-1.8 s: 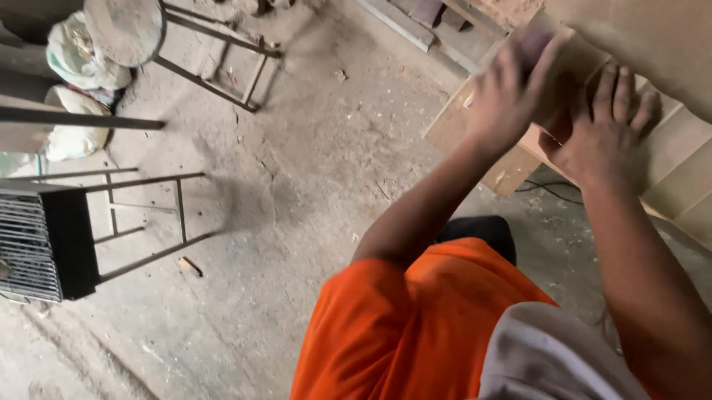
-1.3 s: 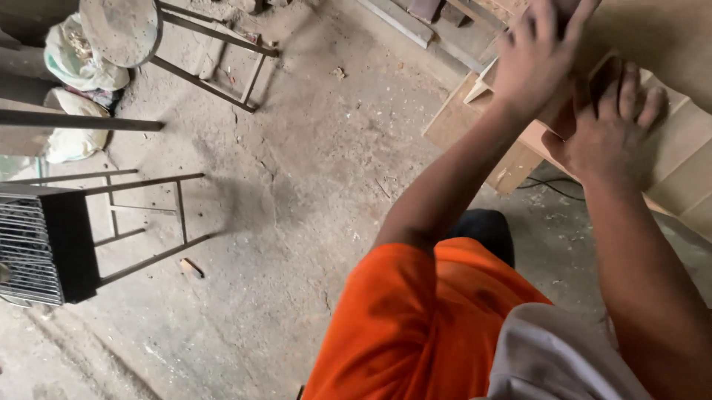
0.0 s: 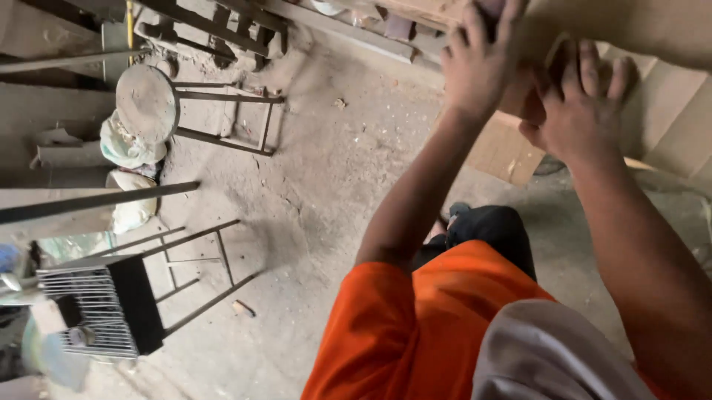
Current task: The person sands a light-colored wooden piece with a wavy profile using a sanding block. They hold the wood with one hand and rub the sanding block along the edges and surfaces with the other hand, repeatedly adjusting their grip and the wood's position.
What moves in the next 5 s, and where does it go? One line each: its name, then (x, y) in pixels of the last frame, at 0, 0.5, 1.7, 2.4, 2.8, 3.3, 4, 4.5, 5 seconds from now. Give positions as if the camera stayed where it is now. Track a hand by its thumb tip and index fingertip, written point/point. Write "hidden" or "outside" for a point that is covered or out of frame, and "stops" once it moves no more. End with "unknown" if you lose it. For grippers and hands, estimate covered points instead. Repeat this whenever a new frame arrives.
wavy light wooden piece: (636, 106) (658, 110) (650, 106) (651, 104) (647, 105) (628, 103) stops
purple sanding block: (493, 11) (471, 52) (484, 22) (491, 12) (482, 25) (380, 219) (478, 54) (481, 52) (493, 25)
left hand: (509, 34)/outside (470, 76)/(491, 41) (497, 51)/(499, 11) (513, 40)/outside (501, 51)/(499, 9) (390, 232)/(374, 206) (497, 73)/(484, 35) (490, 75)/(489, 35) (513, 51)/(500, 6)
right hand: (530, 118)/(532, 61) (519, 127)/(534, 65) (524, 122)/(530, 59) (523, 126)/(536, 62) (526, 115)/(530, 59) (520, 127)/(537, 61) (521, 122)/(536, 66) stops

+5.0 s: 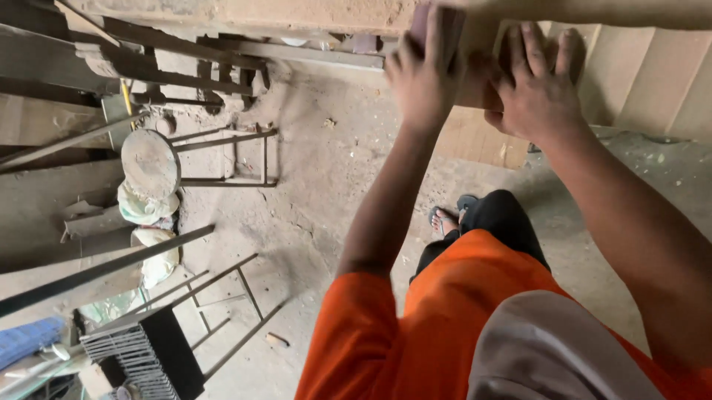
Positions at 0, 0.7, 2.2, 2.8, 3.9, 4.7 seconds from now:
wavy light wooden piece: (587, 73) (588, 72) (603, 80) (604, 79) (585, 78) (550, 114)
purple sanding block: (436, 29) (427, 81) (460, 99) (486, 15) outside outside
left hand: (464, 47)/(436, 11) (446, 99)/(424, 65) (485, 117)/(453, 85) (508, 40)/(486, 1) (551, 138)/(538, 126) (516, 141)/(522, 136)
right hand: (484, 109)/(483, 58) (485, 114)/(487, 51) (503, 124)/(511, 50) (507, 121)/(526, 34) outside outside

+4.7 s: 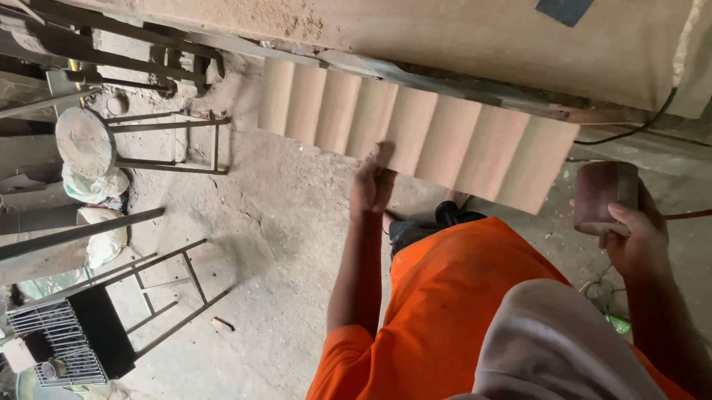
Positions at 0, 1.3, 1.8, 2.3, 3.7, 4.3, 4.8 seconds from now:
wavy light wooden piece: (403, 130) (363, 80) (363, 86) (367, 85) (370, 85) stops
purple sanding block: (606, 197) (432, 90) (437, 88) hidden (417, 115) (414, 130) (422, 99)
left hand: (378, 150)/(386, 146) (373, 46)/(360, 47) (373, 47)/(360, 49) (373, 43)/(359, 48) stops
right hand: (612, 216)/(615, 184) (424, 109)/(460, 85) (421, 84)/(448, 65) unknown

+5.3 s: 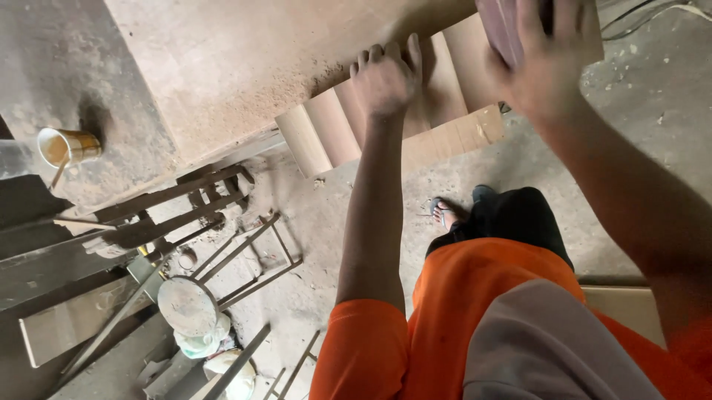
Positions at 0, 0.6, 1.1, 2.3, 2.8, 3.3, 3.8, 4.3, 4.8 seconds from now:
wavy light wooden piece: (429, 82) (430, 85) (428, 81) (430, 75) (433, 80) (431, 80) (433, 75) (426, 77) (413, 86)
purple sanding block: (512, 24) (519, 46) (528, 76) (505, 15) (510, 25) (517, 25) (536, 47) (542, 74) (537, 76)
right hand: (492, 48)/outside (492, 61)/(530, 5) (503, 93)/(533, 40) (484, 30)/outside (488, 29)/(523, 21) (496, 36)/outside (508, 65)/(544, 10) (514, 91)/(550, 42) (509, 90)/(531, 48)

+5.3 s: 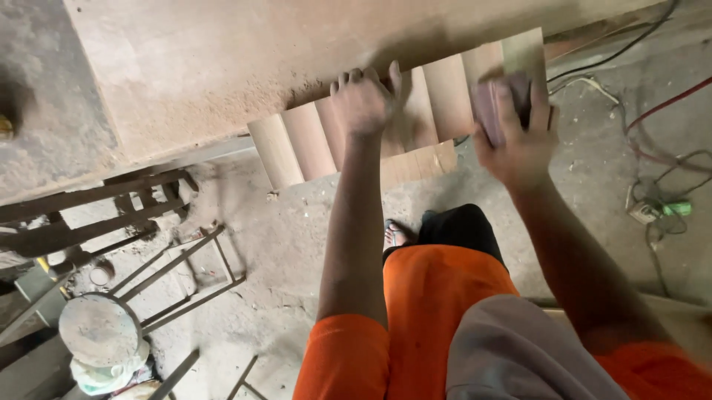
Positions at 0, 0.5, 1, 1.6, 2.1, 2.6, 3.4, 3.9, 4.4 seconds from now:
wavy light wooden piece: (392, 113) (398, 109) (403, 106) (403, 110) (403, 112) (406, 111) (406, 108) (409, 110) (404, 106)
purple sanding block: (503, 106) (503, 85) (504, 56) (498, 51) (500, 67) (509, 87) (492, 54) hidden hidden
right hand: (479, 114)/(501, 81) (476, 99)/(502, 58) (478, 73)/(504, 35) (475, 67)/(504, 23) (476, 78)/(507, 35) (484, 96)/(511, 56) (475, 56)/(504, 13) unknown

